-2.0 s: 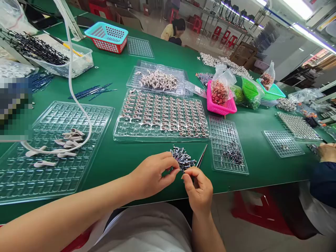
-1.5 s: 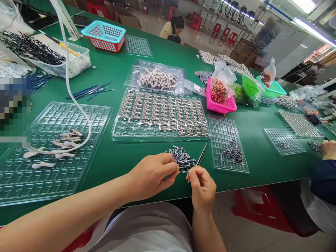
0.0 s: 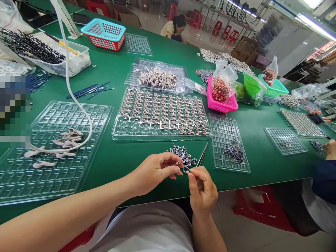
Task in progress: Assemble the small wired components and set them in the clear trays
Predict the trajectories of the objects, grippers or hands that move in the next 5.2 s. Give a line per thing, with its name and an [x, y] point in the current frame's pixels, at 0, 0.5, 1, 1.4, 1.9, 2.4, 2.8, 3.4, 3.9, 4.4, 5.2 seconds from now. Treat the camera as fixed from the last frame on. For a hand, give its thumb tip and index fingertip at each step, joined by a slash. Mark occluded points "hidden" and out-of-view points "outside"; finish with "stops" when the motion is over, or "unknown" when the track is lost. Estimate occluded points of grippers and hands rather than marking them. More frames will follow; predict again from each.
white earbud shell: [177, 165] [176, 163] [175, 162] [176, 164] [177, 167] [179, 169] [178, 169] [183, 170] stops
left hand: [182, 168]/[183, 165] [181, 167]/[182, 163] [178, 166]/[181, 163] [176, 166]/[180, 162] [177, 169]/[181, 166] [178, 170]/[181, 169] [178, 172]/[182, 167] [178, 170]/[183, 168] [178, 170]/[183, 170] [179, 173]/[184, 171] [176, 170]/[178, 175]
right hand: [191, 177]/[190, 174] [189, 177]/[189, 174] [189, 176]/[188, 174] [189, 176]/[188, 174] [188, 175]/[185, 174] [185, 173]/[182, 172] [183, 174]/[181, 171] [187, 176]/[185, 172] [187, 176]/[185, 173] [186, 176]/[185, 175] [190, 173]/[189, 178]

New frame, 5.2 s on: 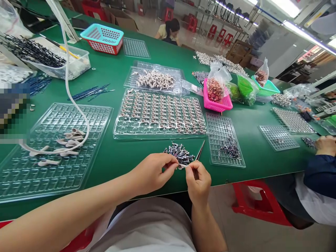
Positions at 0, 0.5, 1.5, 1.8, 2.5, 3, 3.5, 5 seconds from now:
white earbud shell: [182, 166] [145, 151] hidden hidden [60, 130] stops
white earbud shell: hidden hidden [147, 124] [156, 146] [165, 159] hidden hidden [169, 156]
small dark wired component: hidden hidden hidden hidden [178, 167] [180, 164] [180, 166] [187, 163]
left hand: [174, 165]/[177, 169] [135, 149]/[138, 154] [146, 119]/[142, 123] [168, 144]/[164, 148] [170, 157]/[173, 158] [181, 164]/[174, 170] [179, 163]/[174, 169] [174, 153]/[178, 151]
right hand: [188, 168]/[187, 173] [189, 167]/[186, 167] [196, 170]/[193, 169] [187, 170]/[187, 170] [186, 169]/[183, 170] [184, 170]/[184, 166] [184, 169]/[183, 171] [191, 167]/[190, 168]

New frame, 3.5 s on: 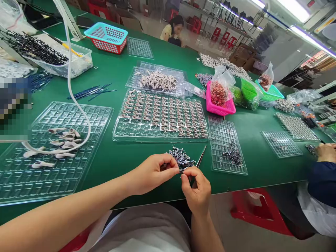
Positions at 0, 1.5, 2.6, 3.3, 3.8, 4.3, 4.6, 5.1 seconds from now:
white earbud shell: hidden [169, 162] [175, 168] [178, 164] [178, 164] [176, 163] [177, 164] [178, 167]
small dark wired component: [181, 172] [188, 169] [190, 170] [189, 170] [188, 170] [187, 168] [186, 169] [184, 170]
left hand: [180, 170]/[175, 176] [175, 159]/[179, 156] [182, 161]/[182, 167] [184, 163]/[180, 167] [184, 163]/[179, 166] [183, 162]/[179, 166] [182, 164]/[180, 166] [179, 168]/[180, 168]
right hand: [184, 176]/[183, 177] [193, 173]/[191, 174] [193, 176]/[193, 175] [193, 176]/[192, 175] [191, 176]/[190, 175] [190, 176]/[189, 176] stops

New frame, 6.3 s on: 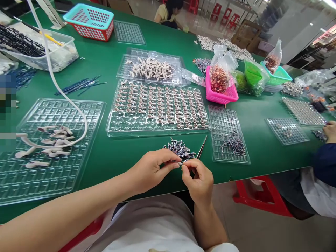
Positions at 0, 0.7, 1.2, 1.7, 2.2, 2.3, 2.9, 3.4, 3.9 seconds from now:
white earbud shell: [178, 163] [181, 166] [181, 168] [181, 167] [179, 165] [180, 165] [180, 165] [102, 134] hidden
left hand: [177, 163]/[182, 165] [179, 166]/[186, 165] [179, 168]/[187, 167] [181, 167]/[184, 167] [180, 157]/[180, 166] [180, 160]/[179, 167] [174, 164]/[174, 171] [94, 138]/[98, 144] [100, 123]/[102, 118]

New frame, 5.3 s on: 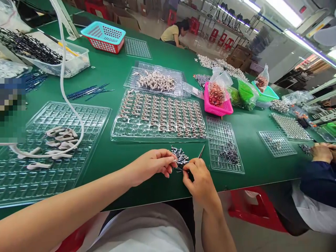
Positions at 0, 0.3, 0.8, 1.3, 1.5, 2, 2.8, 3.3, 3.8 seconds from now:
white earbud shell: [173, 162] [168, 163] [164, 165] hidden hidden hidden hidden [170, 164] [175, 166]
small dark wired component: [182, 169] [180, 168] [177, 175] [175, 177] [176, 174] [178, 171] [181, 173] [183, 171] [186, 169]
left hand: [178, 160]/[176, 163] [170, 164]/[174, 164] [177, 171]/[178, 169] [175, 177]/[171, 180] [177, 173]/[171, 177] [179, 169]/[172, 174] [173, 172]/[172, 176] [173, 165]/[175, 166] [180, 166]/[179, 167]
right hand: [187, 171]/[184, 171] [188, 171]/[184, 172] [179, 182]/[175, 181] [178, 181]/[176, 178] [179, 179]/[178, 175] [181, 176]/[179, 176] [188, 175]/[185, 180] [191, 173]/[189, 178] [194, 174]/[192, 176]

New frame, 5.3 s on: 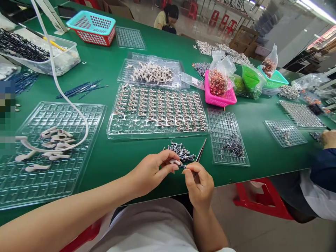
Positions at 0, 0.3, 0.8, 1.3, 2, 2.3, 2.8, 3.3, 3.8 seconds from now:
white earbud shell: [176, 162] [176, 163] [176, 164] [176, 165] [178, 170] [178, 173] [181, 173] stops
left hand: [176, 166]/[179, 162] [176, 166]/[179, 164] [175, 167]/[178, 164] [175, 167]/[180, 167] [176, 170]/[183, 169] [176, 173]/[184, 172] stops
right hand: [187, 171]/[185, 172] [186, 171]/[184, 172] [185, 170]/[183, 172] [183, 171]/[180, 167] [184, 175]/[183, 170] [184, 177]/[183, 173] stops

